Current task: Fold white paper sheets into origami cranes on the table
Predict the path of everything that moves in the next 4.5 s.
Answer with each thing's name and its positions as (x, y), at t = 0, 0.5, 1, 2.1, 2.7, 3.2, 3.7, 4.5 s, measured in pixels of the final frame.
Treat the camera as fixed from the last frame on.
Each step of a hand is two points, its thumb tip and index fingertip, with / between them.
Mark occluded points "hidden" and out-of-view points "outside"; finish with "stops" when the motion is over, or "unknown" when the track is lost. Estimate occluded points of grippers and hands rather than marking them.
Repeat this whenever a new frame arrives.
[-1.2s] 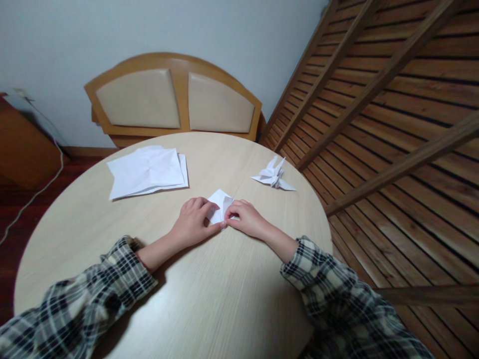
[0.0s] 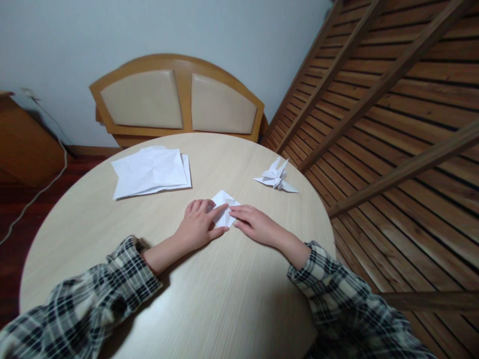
left hand: (226, 227)/(226, 205) (226, 227)/(226, 207) (226, 228)/(225, 206) (227, 229)/(224, 204) (224, 218)/(220, 202) (222, 211)/(219, 205) (209, 209)/(211, 203) (217, 229)/(215, 218)
right hand: (233, 223)/(225, 215) (228, 236)/(222, 216) (228, 235)/(221, 217) (233, 211)/(226, 208) (228, 200)/(228, 204) (238, 208)/(229, 207) (233, 211)/(228, 207) (228, 218)/(223, 218)

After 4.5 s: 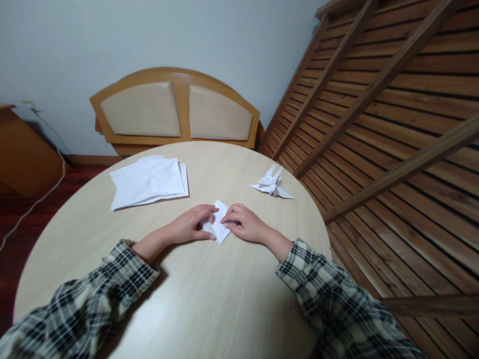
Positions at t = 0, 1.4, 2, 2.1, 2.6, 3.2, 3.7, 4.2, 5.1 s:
left hand: (214, 237)/(212, 226) (206, 217)/(203, 219) (204, 214)/(203, 209) (203, 212)/(202, 210) (207, 207)/(202, 214) (211, 205)/(206, 216) (203, 203)/(210, 205) (209, 210)/(217, 212) (215, 217)/(217, 219)
right hand: (225, 225)/(220, 225) (221, 237)/(219, 222) (231, 212)/(223, 213) (228, 211)/(224, 214) (229, 206)/(235, 217) (228, 206)/(233, 216) (233, 204)/(237, 213) (232, 205)/(234, 212) (228, 208)/(230, 214)

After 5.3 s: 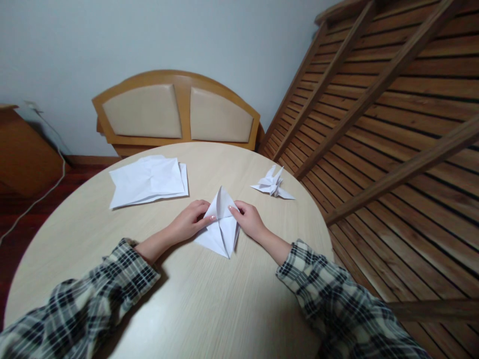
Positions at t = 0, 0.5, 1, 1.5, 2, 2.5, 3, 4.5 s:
partly folded white origami paper: (222, 223) (220, 222) (217, 220) (217, 221) (216, 223) (215, 224) (210, 229) (207, 232)
left hand: (216, 217)/(216, 218) (215, 214)/(212, 218) (210, 212)/(206, 216) (209, 207)/(209, 214) (208, 207)/(206, 215) (208, 206)/(206, 212) (206, 204)/(204, 210) (208, 202)/(208, 204)
right hand: (228, 207)/(230, 215) (230, 206)/(231, 214) (228, 208)/(232, 216) (228, 207)/(233, 216) (227, 209)/(230, 217) (226, 210)/(227, 218) (222, 213)/(225, 222) (219, 220)/(222, 226)

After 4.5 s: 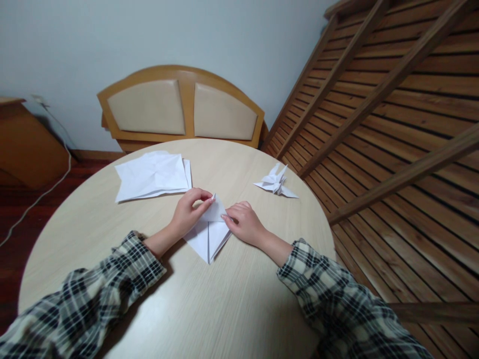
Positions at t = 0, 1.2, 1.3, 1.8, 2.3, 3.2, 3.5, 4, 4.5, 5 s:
partly folded white origami paper: (210, 228) (220, 218) (220, 219) (221, 219) (217, 223) (218, 220) (216, 220) (214, 222) stops
left hand: (211, 199)/(211, 201) (209, 210)/(208, 210) (208, 209)/(207, 211) (208, 211)/(208, 211) (216, 215)/(208, 217) (216, 212)/(207, 217) stops
right hand: (222, 217)/(225, 223) (233, 206)/(233, 212) (233, 206)/(233, 212) (232, 207)/(235, 214) (227, 209)/(229, 217) (229, 211)/(223, 207) (227, 207)/(223, 205) (232, 212)/(226, 213) (229, 217)/(226, 219) (226, 218)/(226, 220)

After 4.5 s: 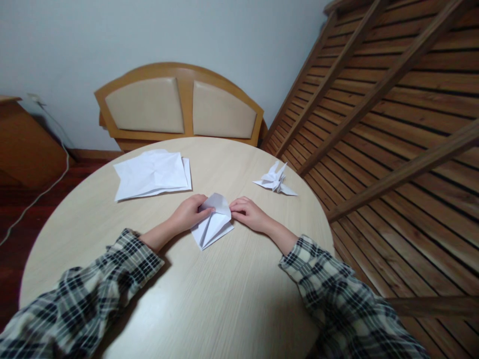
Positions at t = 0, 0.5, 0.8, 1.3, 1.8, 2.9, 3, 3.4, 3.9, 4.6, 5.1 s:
right hand: (229, 215)/(226, 217) (226, 216)/(226, 218) (225, 216)/(224, 217) (222, 216)/(222, 216) (222, 215)/(222, 214) (221, 212)/(225, 212) (222, 210)/(225, 212) (223, 209)/(225, 212) (222, 207)/(223, 210) (224, 202)/(225, 208) (225, 201)/(226, 206)

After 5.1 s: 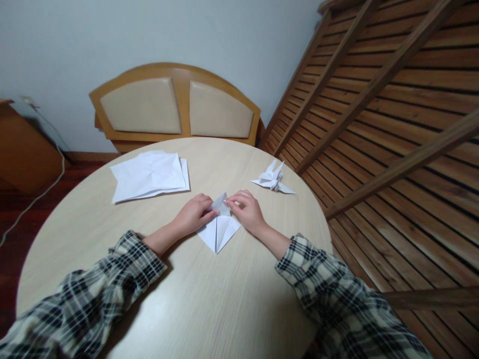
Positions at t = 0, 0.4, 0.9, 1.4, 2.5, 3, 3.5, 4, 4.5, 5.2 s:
left hand: (219, 212)/(210, 216) (220, 214)/(211, 218) (221, 215)/(214, 218) (217, 210)/(209, 215) (213, 207)/(210, 204) (209, 205)/(212, 185) (211, 206)/(216, 201) (217, 218)/(216, 199) (215, 215)/(215, 200) (216, 216)/(214, 204)
right hand: (225, 201)/(225, 206) (227, 198)/(227, 204) (230, 197)/(227, 201) (229, 200)/(226, 194) (219, 231)/(224, 190) (220, 231)/(215, 201) (220, 229)/(214, 208) (217, 232)/(215, 207) (218, 227)/(214, 208) (220, 216)/(218, 203)

